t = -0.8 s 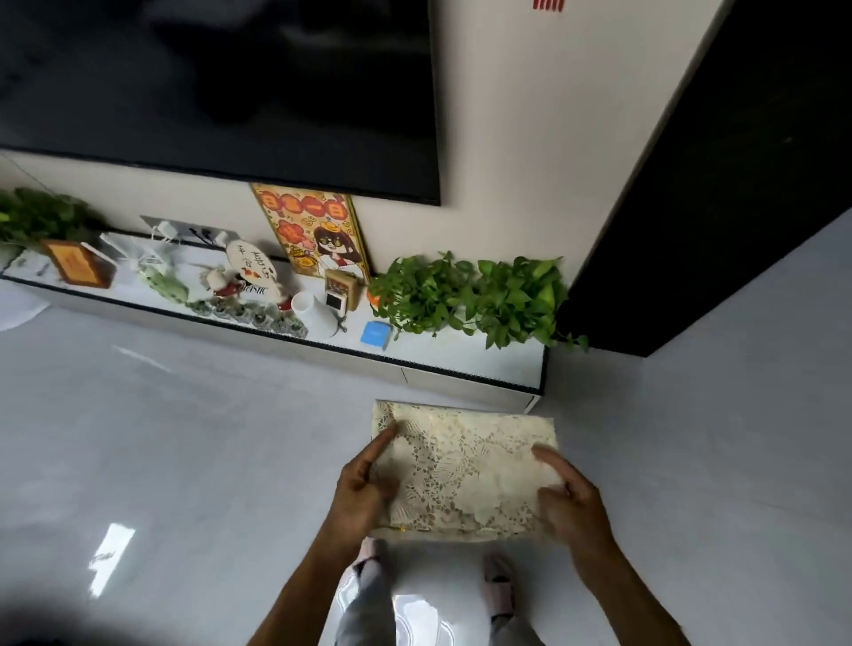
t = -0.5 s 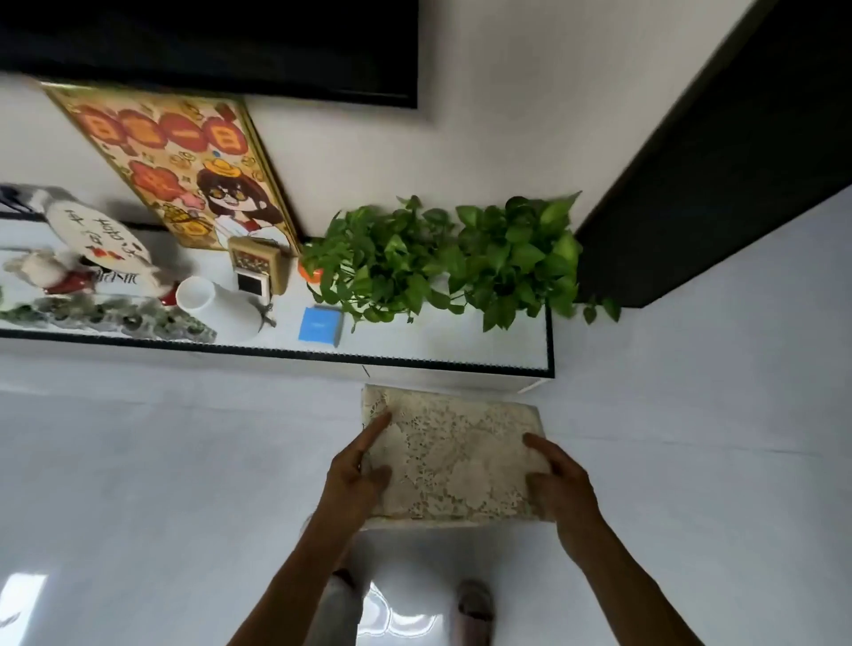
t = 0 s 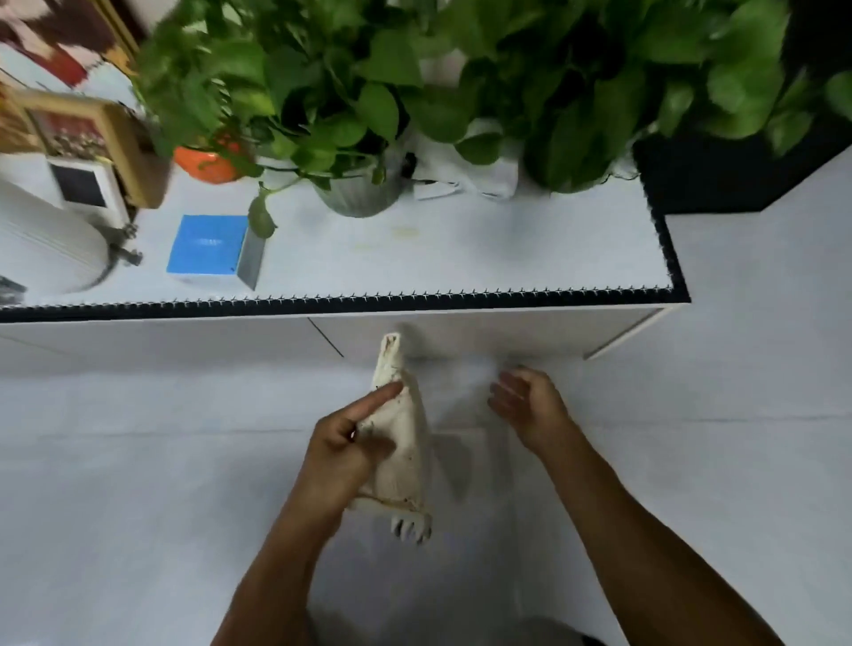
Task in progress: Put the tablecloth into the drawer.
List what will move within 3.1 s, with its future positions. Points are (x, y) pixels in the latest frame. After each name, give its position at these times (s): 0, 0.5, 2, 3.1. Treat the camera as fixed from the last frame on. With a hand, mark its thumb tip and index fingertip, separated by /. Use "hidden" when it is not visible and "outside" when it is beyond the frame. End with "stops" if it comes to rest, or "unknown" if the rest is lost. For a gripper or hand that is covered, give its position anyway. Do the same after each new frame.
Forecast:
folded cream lace tablecloth: (397, 440) (381, 467) (473, 390) (470, 359)
white cabinet drawer: (479, 334) (491, 369) (483, 483) (484, 441)
left hand: (383, 452)/(397, 389) (357, 470)/(397, 412) (400, 417)/(409, 362) (424, 449)/(404, 443)
right hand: (498, 380)/(496, 374) (492, 400)/(497, 409) (535, 382)/(535, 350) (499, 447)/(496, 422)

